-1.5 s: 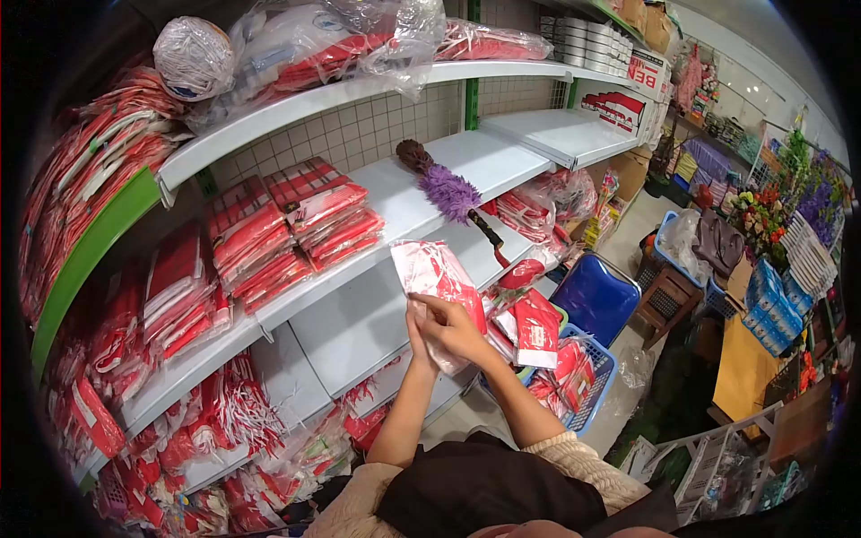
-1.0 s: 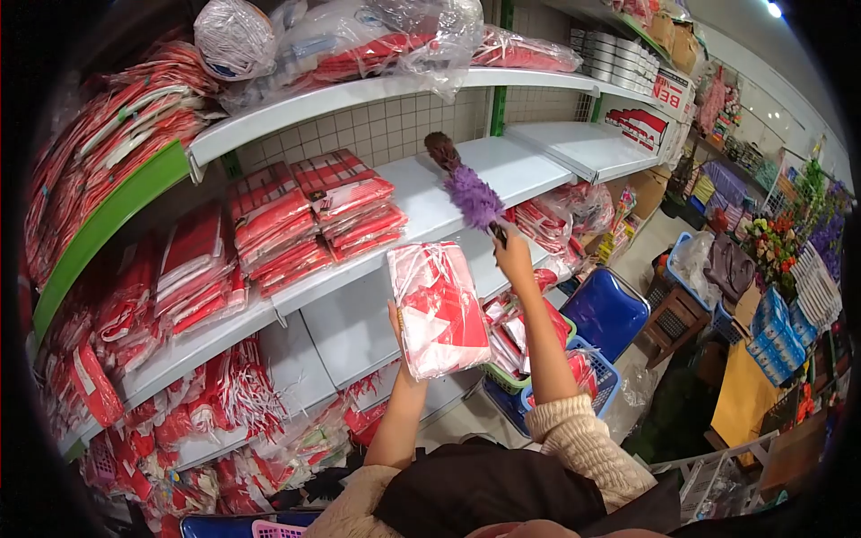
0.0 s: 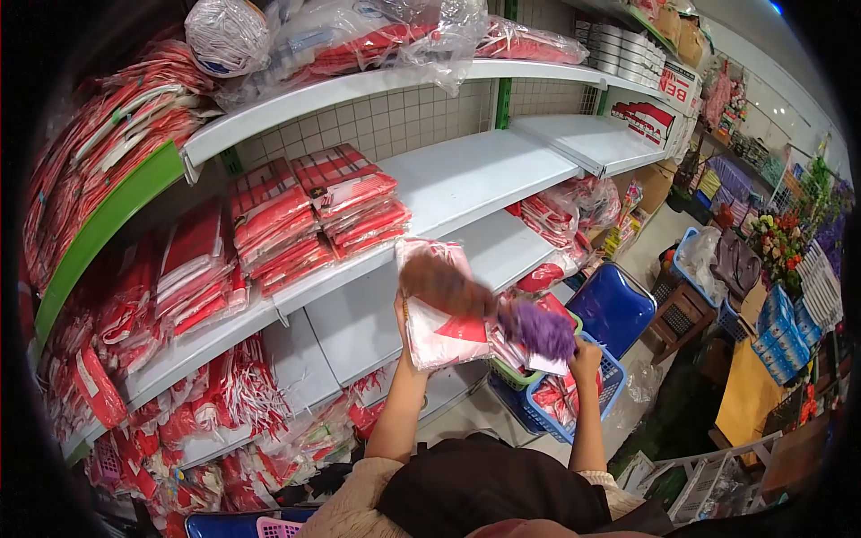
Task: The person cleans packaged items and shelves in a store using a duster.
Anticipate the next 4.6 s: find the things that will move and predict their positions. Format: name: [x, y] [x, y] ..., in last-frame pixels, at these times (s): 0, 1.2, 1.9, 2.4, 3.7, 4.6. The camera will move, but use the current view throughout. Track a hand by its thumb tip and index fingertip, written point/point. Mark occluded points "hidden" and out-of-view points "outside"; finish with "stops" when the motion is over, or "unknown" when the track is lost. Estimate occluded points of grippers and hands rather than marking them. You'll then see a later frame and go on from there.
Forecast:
purple and brown feather duster: [511, 316] [487, 195] stops
red and white bunting packet: [443, 309] [424, 304] [421, 280] [344, 163] [344, 177] hidden
left hand: [401, 286]/[436, 277] [381, 289]/[412, 274] [385, 285]/[406, 268] [349, 198]/[314, 162] [448, 271]/[447, 253] [594, 395]/[597, 391]
right hand: [569, 347]/[573, 343] [527, 236]/[522, 218] [459, 287]/[466, 263] [363, 143]/[374, 129] [453, 277]/[459, 258] [585, 409]/[587, 405]

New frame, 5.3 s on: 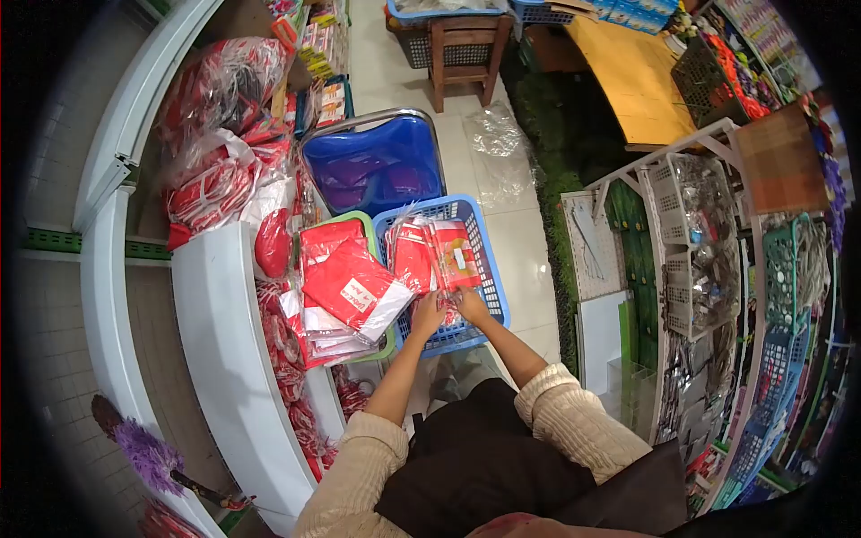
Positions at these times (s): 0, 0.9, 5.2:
purple and brown feather duster: [148, 455] [148, 455] [264, 460]
right hand: [452, 299]/[455, 287] [480, 274]/[482, 264] [336, 430]/[333, 418]

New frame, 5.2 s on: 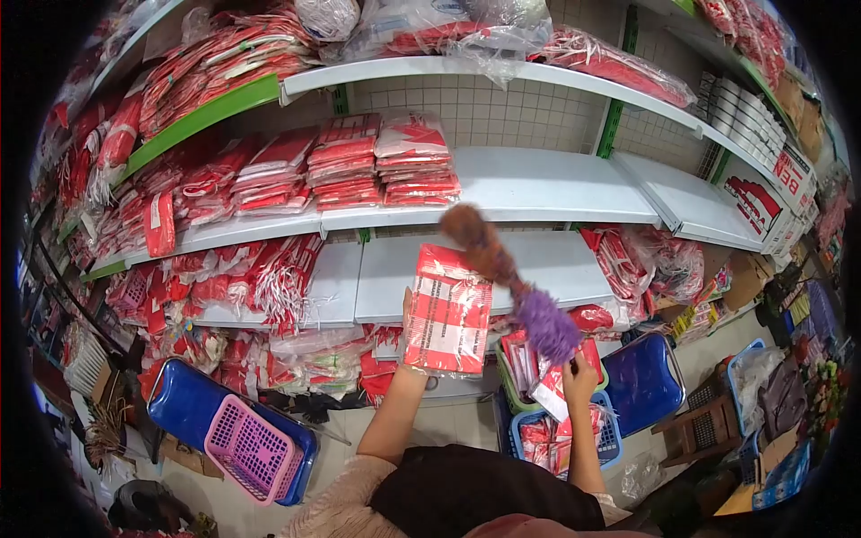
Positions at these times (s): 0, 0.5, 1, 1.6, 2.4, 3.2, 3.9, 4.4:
purple and brown feather duster: [527, 299] [521, 207] [519, 201] [523, 202] [516, 203] [504, 358] [543, 309] [525, 320]
red packet with gold emblem: hidden hidden [458, 285] [509, 338] [453, 320] [449, 316] [461, 318] [463, 322]
right hand: [565, 360]/[572, 359] [552, 249]/[553, 231] [537, 249]/[548, 234] [513, 305]/[511, 291] [536, 252]/[545, 247] [555, 363]/[560, 362] [562, 365]/[568, 367] [561, 369]/[565, 367]

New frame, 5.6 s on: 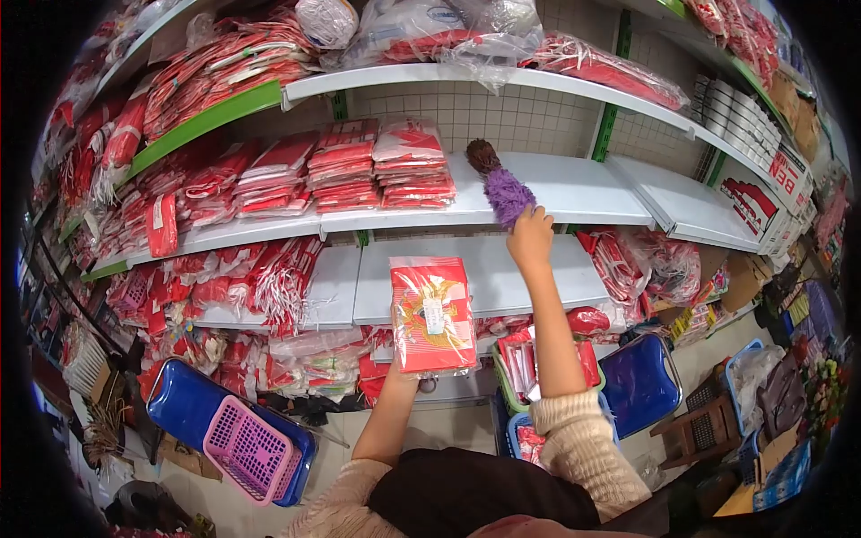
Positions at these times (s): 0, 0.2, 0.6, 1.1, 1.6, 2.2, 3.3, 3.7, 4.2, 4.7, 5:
red packet with gold emblem: [432, 315] [430, 310] [420, 299] [417, 195] [416, 136] [410, 141] stops
left hand: [407, 297]/[435, 288] [403, 293]/[431, 285] [374, 281]/[401, 271] [363, 243]/[347, 196] [378, 148]/[376, 141] [417, 201]/[419, 191] [594, 428]/[603, 423] [555, 446]/[559, 442] [557, 448]/[556, 447] [549, 446]/[547, 446] [543, 450]/[541, 450]
right hand: [519, 226]/[526, 209] [478, 263]/[492, 243] [444, 286]/[449, 270] [433, 178]/[443, 166] [428, 121]/[432, 116] [454, 190]/[459, 180] [594, 448]/[594, 444] [549, 464]/[548, 462] [557, 451]/[565, 449] [556, 452]/[565, 448] [554, 457]/[561, 457]

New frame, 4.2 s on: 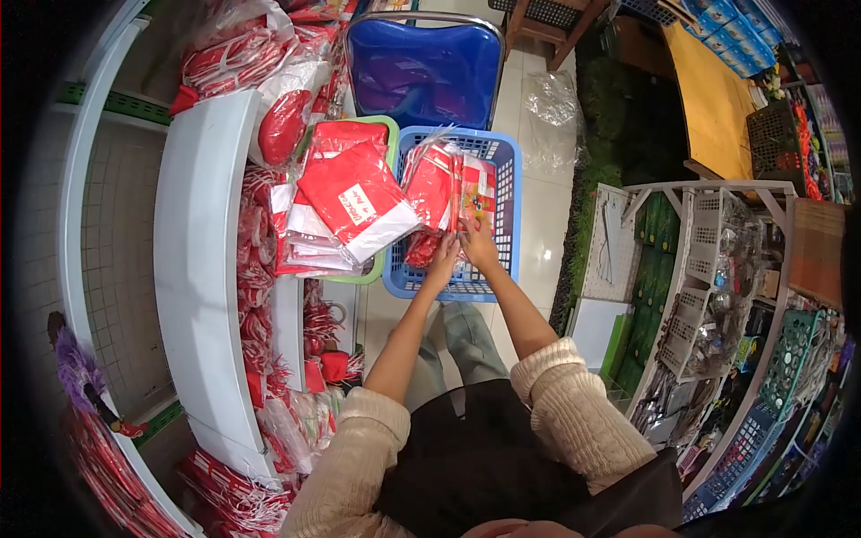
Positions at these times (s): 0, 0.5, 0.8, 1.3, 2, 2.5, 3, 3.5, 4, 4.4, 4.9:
purple and brown feather duster: [79, 370] [79, 370] [79, 370] [79, 370] [79, 370] [79, 370] [79, 370] [78, 354] [180, 279] [195, 296] [239, 368]
red packet with gold emblem: [478, 192] [477, 194] [473, 201] [478, 241] [401, 254] [207, 414] [170, 527] [162, 519] [155, 511] [164, 522] [174, 532]
left hand: [456, 241]/[454, 231] [448, 242]/[447, 234] [450, 244]/[450, 236] [462, 251]/[468, 249] [361, 245]/[347, 205] [194, 400]/[193, 359] [171, 502]/[156, 488] [162, 500]/[149, 489] [159, 494]/[150, 484] [155, 498]/[146, 488] [159, 508]/[149, 497]
right hand: [461, 235]/[462, 220] [461, 235]/[461, 218] [468, 234]/[472, 224] [489, 270]/[493, 258] [489, 302]/[497, 253] [313, 398]/[293, 353] [186, 500]/[178, 482] [131, 396]/[124, 371] [275, 335]/[258, 306] [293, 328]/[314, 323] [285, 371]/[296, 355]

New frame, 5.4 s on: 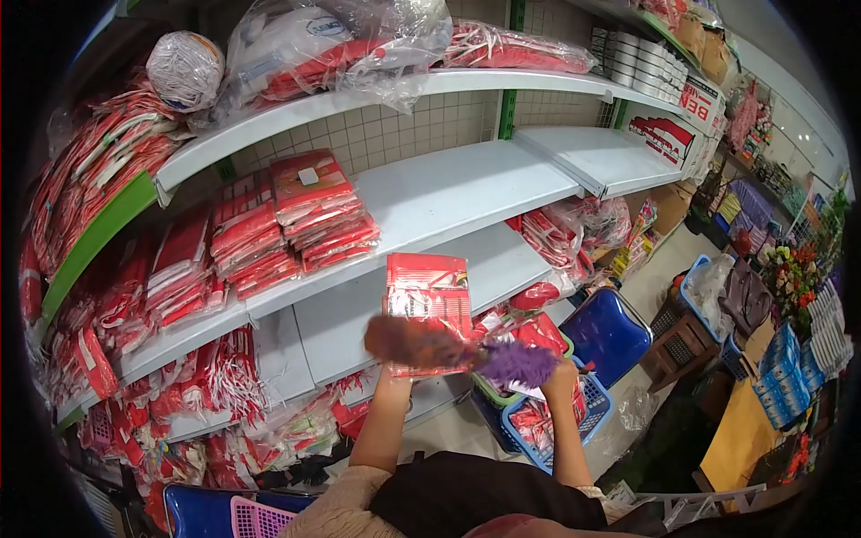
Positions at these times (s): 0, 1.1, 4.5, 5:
purple and brown feather duster: [490, 359] [456, 231] [493, 289] [462, 364]
red packet with gold emblem: [428, 312] [396, 319] hidden [386, 323]
left hand: [392, 297]/[422, 291] [350, 302]/[383, 288] unknown
right hand: [536, 362]/[546, 363] [494, 279]/[496, 254] [525, 346]/[535, 333] [517, 358]/[525, 350]

